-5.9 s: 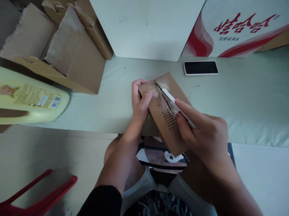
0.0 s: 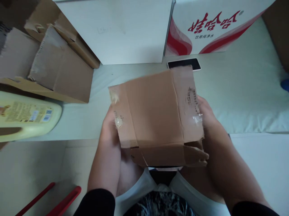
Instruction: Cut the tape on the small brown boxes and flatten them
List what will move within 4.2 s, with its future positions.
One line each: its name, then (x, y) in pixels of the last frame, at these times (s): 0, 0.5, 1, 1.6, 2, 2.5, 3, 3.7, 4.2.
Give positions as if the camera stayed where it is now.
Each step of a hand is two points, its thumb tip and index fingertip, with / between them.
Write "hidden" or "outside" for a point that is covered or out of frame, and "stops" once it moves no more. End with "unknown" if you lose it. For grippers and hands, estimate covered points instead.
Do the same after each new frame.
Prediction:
small brown cardboard box: (157, 114) (162, 123) (145, 94) (145, 75) (148, 96) outside (250, 34) stops
small brown cardboard box: (56, 69) (56, 69) (56, 69) (56, 69) (56, 69) (56, 69) (56, 69) (56, 69) (71, 72)
right hand: (186, 98)/(184, 102) (186, 99)/(191, 107) (183, 104)/(181, 104) (181, 104)/(183, 108) (181, 111)/(185, 115) outside (260, 75)/(263, 73) (88, 108)/(77, 97) (71, 96)/(77, 92)

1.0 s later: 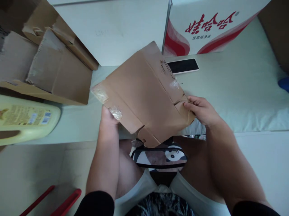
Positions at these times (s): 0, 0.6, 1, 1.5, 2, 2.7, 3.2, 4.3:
small brown cardboard box: (144, 95) (143, 77) (147, 97) outside (246, 35) stops
small brown cardboard box: (54, 71) (54, 71) (54, 71) (54, 71) (54, 71) (54, 71) (70, 75) (146, 108)
left hand: (107, 87)/(121, 91) (113, 90)/(117, 89) (115, 90)/(122, 90) (114, 90)/(124, 95) (116, 85)/(126, 93) (55, 122)/(68, 127) (47, 123)/(55, 126) (112, 98)/(110, 92)
right hand: (182, 105)/(180, 105) (180, 105)/(181, 109) (179, 112)/(184, 116) outside (257, 75)/(260, 73) (86, 110)/(75, 100) (69, 98)/(75, 95) (176, 116)/(170, 109)

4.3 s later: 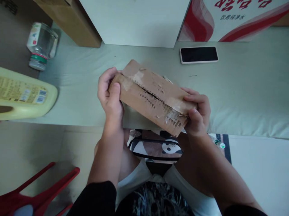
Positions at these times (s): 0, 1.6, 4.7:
small brown cardboard box: (151, 98) (150, 52) (149, 86)
white utility knife: (177, 91) (177, 91) (174, 134)
left hand: (116, 79)/(114, 73) (125, 76)/(135, 88) (126, 82)/(127, 73)
right hand: (190, 110)/(181, 101) (165, 111)/(164, 84) (174, 144)/(164, 141)

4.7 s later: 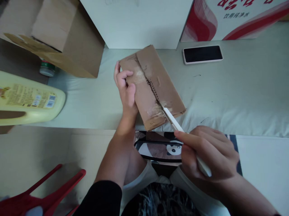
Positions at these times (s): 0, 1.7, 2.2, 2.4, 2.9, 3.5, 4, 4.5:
small brown cardboard box: (153, 87) (155, 89) (159, 89) (158, 89) (143, 80) (158, 77) (156, 76) (160, 73)
white utility knife: (183, 135) (206, 148) (204, 112) (222, 88) (183, 92) (182, 86) hidden hidden
left hand: (133, 84)/(132, 75) (133, 88)/(133, 74) (137, 88)/(138, 76) (137, 86)/(137, 75) (115, 78)/(118, 73) (126, 75)/(136, 79) (138, 82)/(139, 83) (123, 74)/(130, 75)
right hand: (184, 146)/(174, 142) (216, 168)/(213, 176) (208, 129)/(201, 115) (213, 109)/(214, 100) (177, 108)/(177, 103) (179, 108)/(179, 97) (178, 109)/(180, 96) (187, 106)/(204, 89)

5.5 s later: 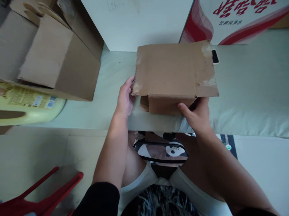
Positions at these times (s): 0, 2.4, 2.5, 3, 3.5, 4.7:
small brown cardboard box: (174, 77) (174, 114) (174, 114) (174, 112) (166, 75) outside
left hand: (126, 77)/(137, 75) (144, 99)/(141, 97) (146, 99)/(141, 99) (142, 90)/(141, 95) (119, 75)/(125, 72) (143, 72)/(156, 85)
right hand: (177, 103)/(191, 92) (210, 103)/(200, 107) (203, 101)/(200, 104) (203, 95)/(211, 91) (239, 90)/(220, 90) outside

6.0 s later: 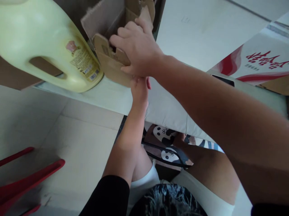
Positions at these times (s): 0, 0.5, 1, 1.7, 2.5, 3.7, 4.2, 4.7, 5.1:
small brown cardboard box: (118, 45) (169, 70) (213, 105) (199, 111) (201, 99) (216, 92) (208, 94) (218, 93) (211, 94)
left hand: (144, 74)/(144, 82) (115, 72)/(123, 75) (165, 65)/(182, 79) (184, 82)/(180, 80) (164, 71)/(169, 73) (183, 97)/(175, 101) (184, 80)/(175, 64) unknown
right hand: (117, 57)/(116, 56) (187, 95)/(187, 93) (227, 135)/(235, 113) (215, 131)/(218, 116) (238, 115)/(220, 103) (227, 122)/(223, 101) (216, 124)/(208, 101) (223, 123)/(206, 102) (219, 119)/(206, 103)

